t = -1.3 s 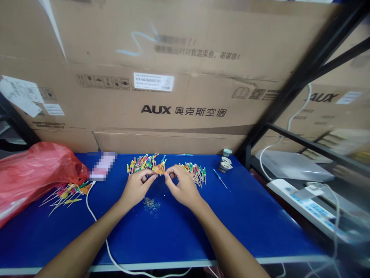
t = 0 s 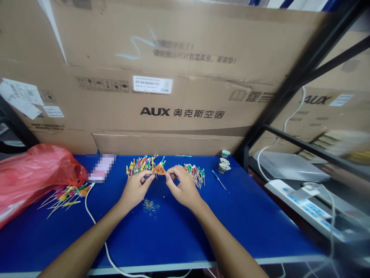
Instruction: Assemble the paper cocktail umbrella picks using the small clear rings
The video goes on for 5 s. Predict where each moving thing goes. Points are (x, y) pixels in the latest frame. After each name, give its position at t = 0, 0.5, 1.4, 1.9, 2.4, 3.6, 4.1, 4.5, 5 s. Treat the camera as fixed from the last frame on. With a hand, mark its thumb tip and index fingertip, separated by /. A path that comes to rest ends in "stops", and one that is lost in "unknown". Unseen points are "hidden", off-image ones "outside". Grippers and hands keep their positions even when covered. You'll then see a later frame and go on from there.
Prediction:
orange paper cocktail umbrella: (160, 170) (156, 170) (161, 169) (160, 172) (162, 175) (166, 189) (167, 187) stops
left hand: (153, 176)/(154, 174) (156, 176)/(158, 174) (160, 180)/(162, 180) (161, 181)/(162, 182) (163, 185)/(164, 184) (164, 193)/(164, 200) (162, 190)/(164, 194) (160, 189)/(164, 190) (160, 190)/(165, 185)
right hand: (169, 175)/(168, 179) (163, 179)/(155, 175) (162, 173)/(159, 180) (161, 174)/(158, 176) (162, 176)/(159, 179) (164, 187)/(161, 186) (166, 189)/(163, 187) (166, 189)/(163, 185) (165, 187)/(162, 184)

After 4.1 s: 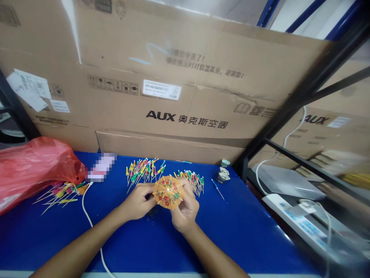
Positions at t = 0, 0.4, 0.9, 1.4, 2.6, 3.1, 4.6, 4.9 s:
orange paper cocktail umbrella: (168, 192) (168, 191) (167, 189) (165, 189) (155, 184) (149, 183) (149, 176) (150, 178)
left hand: (163, 195)/(164, 199) (161, 194)/(165, 195) (161, 194)/(166, 190) (162, 194)/(164, 195) (152, 175)/(154, 174) (153, 175)/(151, 176) (154, 177)/(147, 179) (155, 180)/(147, 183)
right hand: (168, 195)/(165, 193) (168, 194)/(165, 190) (167, 192)/(164, 189) (165, 193)/(162, 189) (155, 188)/(155, 194) (150, 191)/(146, 195) (150, 203)/(148, 205) (157, 190)/(156, 192)

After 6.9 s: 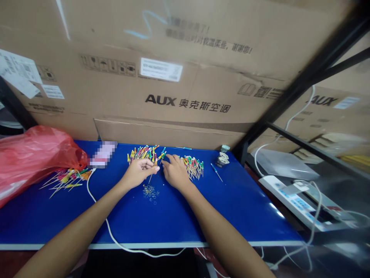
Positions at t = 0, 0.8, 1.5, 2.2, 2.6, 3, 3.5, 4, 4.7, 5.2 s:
orange paper cocktail umbrella: (155, 165) (158, 169) (159, 168) (157, 167) (160, 168) (164, 166) (165, 164) (162, 165) (169, 158) (202, 157)
left hand: (159, 167)/(155, 169) (161, 173)/(158, 174) (161, 172)/(158, 173) (160, 169)/(157, 171) (163, 172)/(162, 168) (163, 172)/(164, 173) (163, 170)/(163, 171) (161, 170)/(162, 170) (161, 169)/(163, 164) (157, 166)/(158, 165)
right hand: (164, 167)/(162, 162) (165, 162)/(163, 163) (161, 165)/(160, 165) (160, 167)/(160, 165) (161, 165)/(162, 165) (166, 161)/(164, 161) (167, 161)/(166, 160) (163, 164)/(163, 166) (166, 161)/(166, 162) (202, 157)/(200, 155)

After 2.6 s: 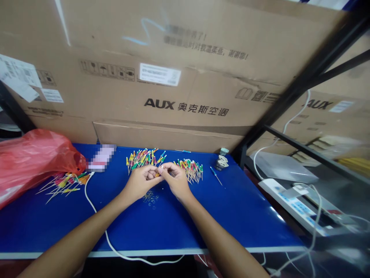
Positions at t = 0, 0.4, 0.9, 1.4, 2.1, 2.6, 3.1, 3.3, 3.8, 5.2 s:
orange paper cocktail umbrella: (159, 171) (163, 170) (163, 168) (161, 169) (168, 162) (201, 160) hidden hidden hidden hidden
left hand: (162, 176)/(161, 172) (162, 176)/(163, 177) (161, 174)/(162, 175) (160, 174)/(161, 173) (160, 173)/(162, 167) (156, 170)/(157, 169) (156, 170)/(158, 170) (156, 178)/(158, 173) (153, 177)/(154, 171) (162, 178)/(161, 177)
right hand: (160, 168)/(161, 169) (165, 165)/(163, 165) (166, 165)/(165, 163) (162, 168)/(162, 170) (165, 165)/(165, 166) (201, 161)/(199, 158) (200, 160)/(198, 163) (192, 155)/(189, 157) (161, 176)/(154, 174) (161, 170)/(161, 170)

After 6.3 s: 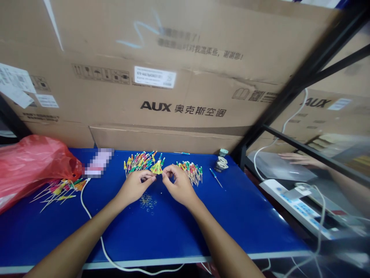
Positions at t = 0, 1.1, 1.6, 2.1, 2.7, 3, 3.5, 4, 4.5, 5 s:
yellow paper cocktail umbrella: (157, 168) (155, 163) (160, 168) (162, 172) (158, 180) (158, 180) (155, 172) (147, 175) (152, 172) (149, 169)
left hand: (155, 177)/(157, 176) (154, 173)/(157, 171) (159, 178)/(163, 177) (157, 179)/(162, 181) (150, 186)/(152, 191) (155, 183)/(160, 185) (147, 169)/(151, 162) (149, 166)/(145, 168) (156, 177)/(153, 176) (152, 172)/(147, 172)
right hand: (165, 174)/(164, 177) (162, 172)/(157, 170) (161, 172)/(158, 176) (161, 175)/(160, 176) (156, 184)/(156, 184) (157, 182)/(154, 179) (158, 174)/(156, 177) (148, 184)/(148, 186) (154, 182)/(150, 186) (158, 191)/(144, 191)

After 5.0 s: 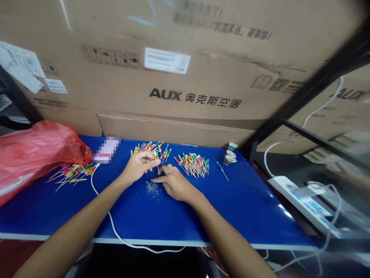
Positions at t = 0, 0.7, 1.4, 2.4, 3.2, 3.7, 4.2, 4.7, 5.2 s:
yellow paper cocktail umbrella: (157, 158) (161, 164) stops
left hand: (160, 162)/(154, 161) (164, 169)/(160, 168) (165, 171)/(162, 171) (165, 173)/(163, 172) (166, 168)/(163, 169) (165, 168)/(167, 164) (163, 168)/(164, 166) stops
right hand: (164, 180)/(151, 180) (167, 165)/(165, 167) (171, 162)/(167, 161) (171, 166)/(168, 166) (167, 164)/(165, 161) (168, 164)/(166, 161) (166, 166)/(163, 163) (164, 166)/(161, 159) (167, 164)/(165, 161)

